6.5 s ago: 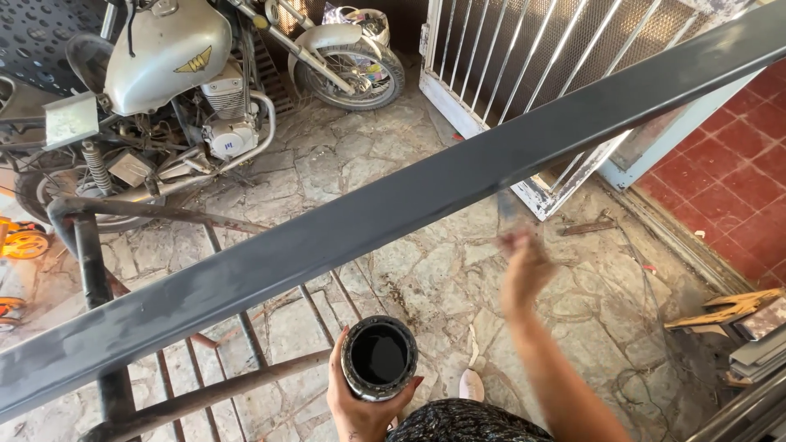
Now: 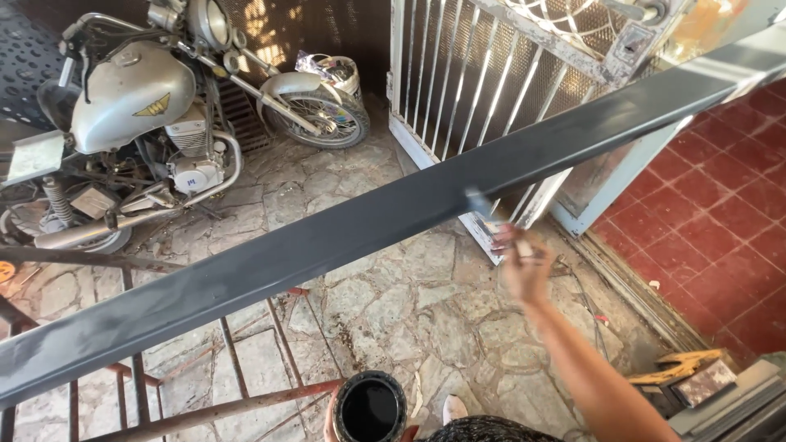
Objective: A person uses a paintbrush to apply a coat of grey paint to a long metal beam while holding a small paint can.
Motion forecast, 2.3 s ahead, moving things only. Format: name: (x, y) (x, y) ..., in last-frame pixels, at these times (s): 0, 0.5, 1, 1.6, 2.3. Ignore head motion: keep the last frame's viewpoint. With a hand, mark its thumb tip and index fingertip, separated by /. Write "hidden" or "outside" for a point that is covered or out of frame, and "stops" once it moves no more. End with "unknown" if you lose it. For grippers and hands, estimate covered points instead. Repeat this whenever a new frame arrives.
small paint can: hidden hidden (318, 430) (355, 402) (372, 355)
paintbrush with pale handle: (497, 225) (400, 279) (561, 260) (397, 413) (445, 338)
right hand: (504, 241)/(497, 228) (415, 295)/(406, 289) (584, 260)/(584, 261) (413, 409)/(410, 410) (464, 334)/(460, 331)

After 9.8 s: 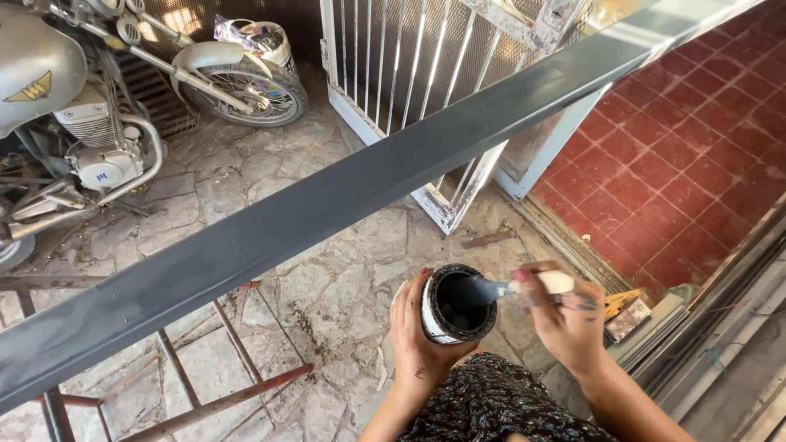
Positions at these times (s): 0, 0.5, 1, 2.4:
small paint can: (458, 304) (448, 273) (501, 221) (453, 251)
paintbrush with pale handle: (513, 289) (537, 262) (614, 187) (529, 161)
left hand: (478, 333)/(422, 275) (476, 296)/(414, 244) (531, 245)/(467, 196) (488, 266)/(421, 229)
right hand: (523, 283)/(517, 280) (569, 268)/(551, 254) (637, 190)/(616, 189) (540, 164)/(525, 169)

